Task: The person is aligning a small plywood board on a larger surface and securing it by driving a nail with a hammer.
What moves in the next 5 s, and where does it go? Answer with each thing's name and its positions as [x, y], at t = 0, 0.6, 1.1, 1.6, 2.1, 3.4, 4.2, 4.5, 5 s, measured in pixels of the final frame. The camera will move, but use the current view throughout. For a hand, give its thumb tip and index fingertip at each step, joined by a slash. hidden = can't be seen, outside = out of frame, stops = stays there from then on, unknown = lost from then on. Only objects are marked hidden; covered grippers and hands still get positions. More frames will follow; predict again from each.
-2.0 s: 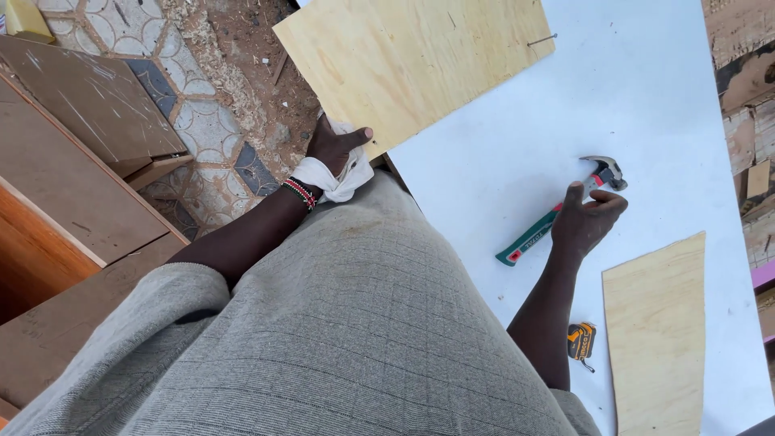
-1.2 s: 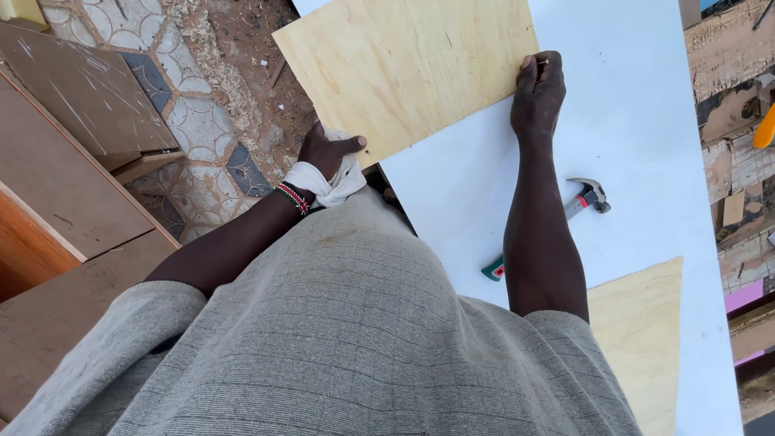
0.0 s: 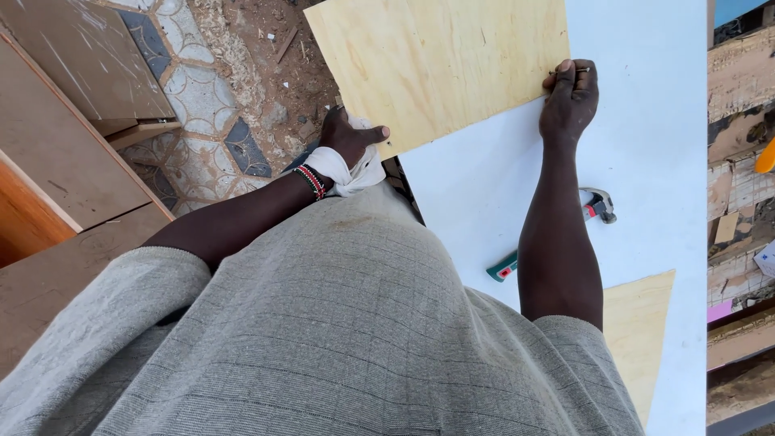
small rectangular plywood board: [438, 56] [444, 51] [445, 51] [446, 53] [443, 51] [454, 34] stops
left hand: [390, 130]/[378, 112] [390, 129]/[372, 117] [391, 128]/[373, 115] [390, 129]/[367, 124] [389, 129]/[380, 110] [496, 41]/[484, 27] [580, 65]/[575, 58] [580, 65]/[581, 58] [597, 62]/[602, 52]

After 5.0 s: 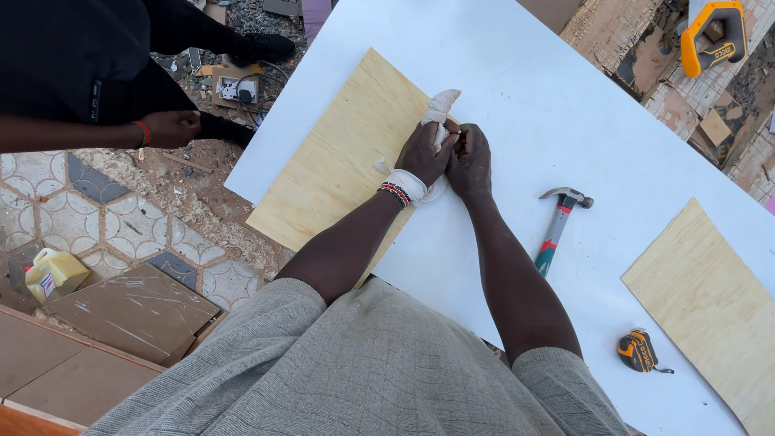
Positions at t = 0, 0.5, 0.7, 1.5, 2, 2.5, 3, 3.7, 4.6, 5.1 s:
claw hammer with green and red handle: [551, 239] [551, 239] [547, 249] [488, 207] [504, 197] [474, 200] [485, 206] [577, 284] stops
short red pencil: hidden hidden hidden hidden hidden hidden hidden hidden [423, 240] [365, 262]
left hand: [460, 133]/[459, 124] [456, 138]/[455, 131] [457, 137]/[456, 130] [455, 140]/[455, 131] [449, 140]/[455, 101] [457, 140]/[458, 132] [460, 139]/[456, 131] [405, 140]/[418, 120] [317, 245]/[306, 246] [346, 246]/[324, 246]
right hand: [453, 135]/[455, 134] [524, 191]/[536, 182] [525, 251]/[551, 265] [483, 217]/[466, 234] [490, 206]/[474, 231] [477, 202]/[463, 229] [480, 205]/[464, 232] [563, 295]/[574, 305] [420, 255]/[416, 231] [363, 265]/[355, 262]

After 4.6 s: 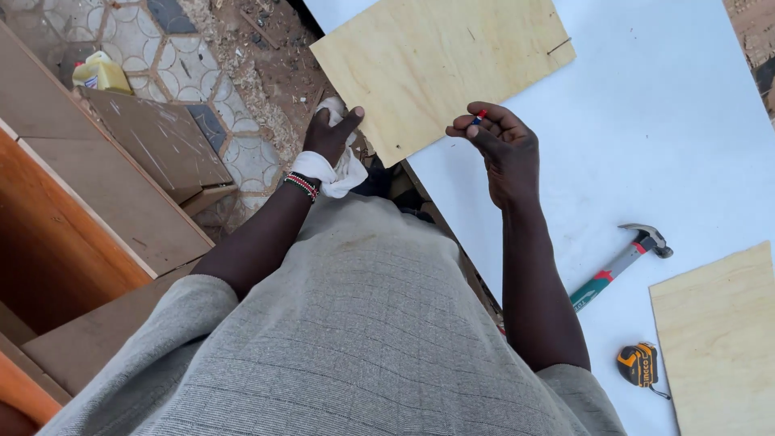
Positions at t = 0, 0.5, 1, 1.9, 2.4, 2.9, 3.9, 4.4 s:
small rectangular plywood board: [441, 48] [441, 52] [443, 58] [452, 50] [450, 58] [448, 56] [445, 30] outside
short red pencil: [478, 119] [402, 136] [399, 139] [389, 126] [395, 143] [391, 138] [379, 111] [369, 44]
left hand: [359, 109]/[346, 114] [388, 122]/[365, 118] [388, 123]/[367, 118] [382, 111]/[358, 95] [386, 130]/[367, 120] [384, 119]/[359, 109] [365, 92]/[345, 103] [312, 80]/[312, 81]
right hand: [469, 133]/[475, 109] [399, 139]/[393, 131] [396, 139]/[393, 136] [389, 127]/[385, 126] [394, 140]/[391, 138] [388, 132]/[387, 129] [382, 110]/[377, 110] [372, 43]/[366, 42]

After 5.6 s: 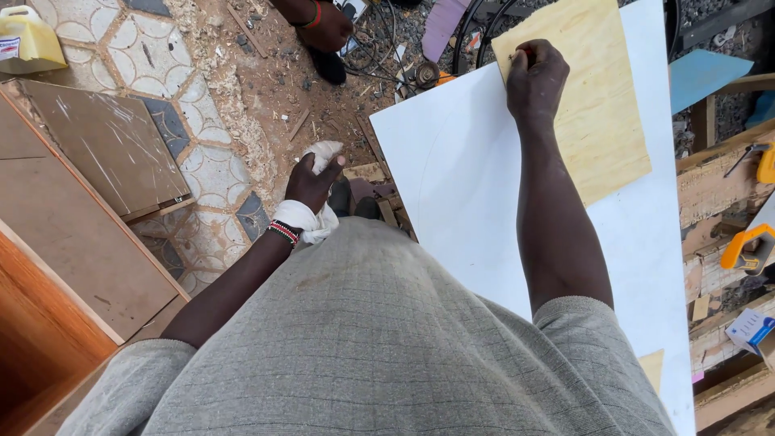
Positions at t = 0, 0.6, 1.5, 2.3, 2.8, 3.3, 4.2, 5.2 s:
small rectangular plywood board: [576, 97] [599, 106] [622, 169] [605, 209] [598, 222] [596, 225] [580, 243] [552, 264]
short red pencil: [518, 55] [553, 40] [665, 77] [679, 141] [682, 164] [680, 172] [674, 209] [637, 274]
left hand: [343, 159]/[330, 172] [327, 175]/[323, 179] [305, 209]/[302, 208] [314, 217]/[309, 239] [312, 227]/[307, 246] [315, 225]/[309, 246] [316, 225]/[311, 238] [315, 203]/[306, 214]
right hand: [523, 55]/[516, 53] [559, 37]/[551, 39] [666, 77]/[659, 78] [679, 137]/[671, 137] [678, 165]/[672, 166] [678, 171]/[672, 173] [673, 209]/[668, 209] [637, 277]/[634, 275]

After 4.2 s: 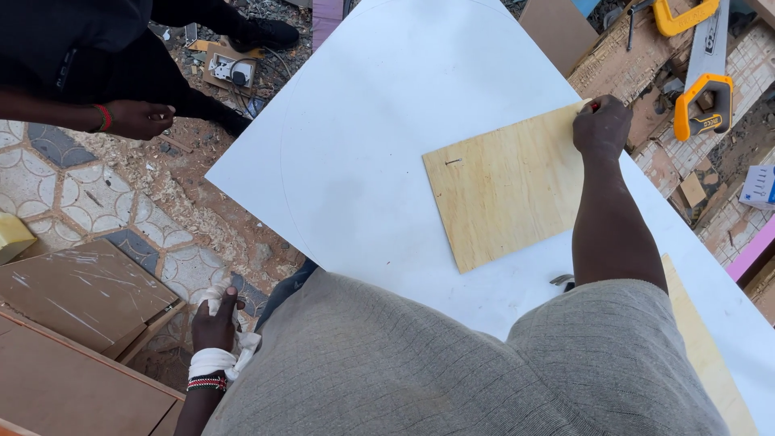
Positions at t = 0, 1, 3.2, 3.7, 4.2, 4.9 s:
small rectangular plywood board: [521, 184] [498, 219] hidden [495, 218] [450, 234] [391, 215]
short red pencil: [591, 107] [584, 190] hidden [599, 191] [548, 273] [445, 311]
left hand: [231, 287]/[238, 300] [222, 268]/[224, 280] [542, 354]/[546, 356] [492, 367]/[481, 347] [359, 325]/[337, 329] [255, 263]/[248, 267]
right hand: [590, 107]/[587, 109] [586, 193]/[583, 192] unknown

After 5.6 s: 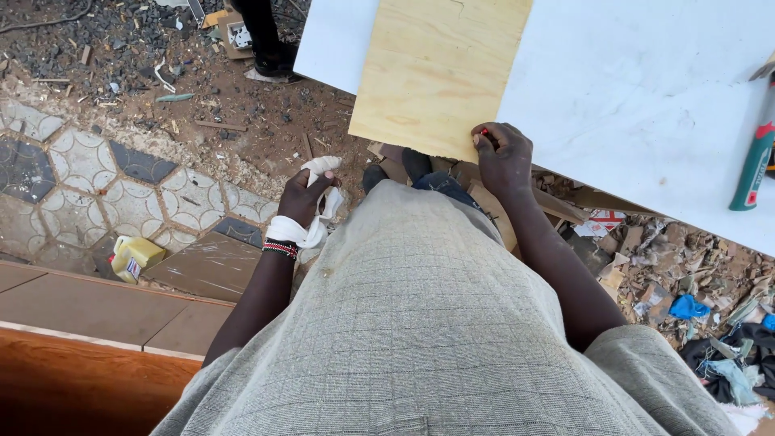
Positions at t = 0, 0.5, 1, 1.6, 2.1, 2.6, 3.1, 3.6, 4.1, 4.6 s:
small rectangular plywood board: [446, 42] [430, 21] [436, 19] [429, 28] [428, 31] [445, 44] [448, 47] [451, 53] [461, 58] [485, 78]
short red pencil: [484, 132] [450, 117] [476, 122] [455, 124] [454, 124] [484, 137] [499, 137] [495, 143] [511, 144] [559, 143]
left hand: [334, 168]/[335, 175] [332, 177]/[334, 184] [410, 122]/[402, 139] [407, 121]/[406, 145] [414, 126]/[407, 149] [422, 141]/[419, 162] [407, 138]/[409, 152] [418, 145]/[416, 170] [426, 167]/[423, 177] [420, 192]/[405, 193]
right hand: [480, 134]/[475, 130] [443, 122]/[439, 119] [470, 128]/[467, 120] [452, 126]/[447, 118] [452, 125]/[447, 119] [482, 136]/[477, 131] [498, 137]/[493, 132] [496, 141]/[490, 135] [511, 144]/[507, 138] [557, 143]/[553, 137]

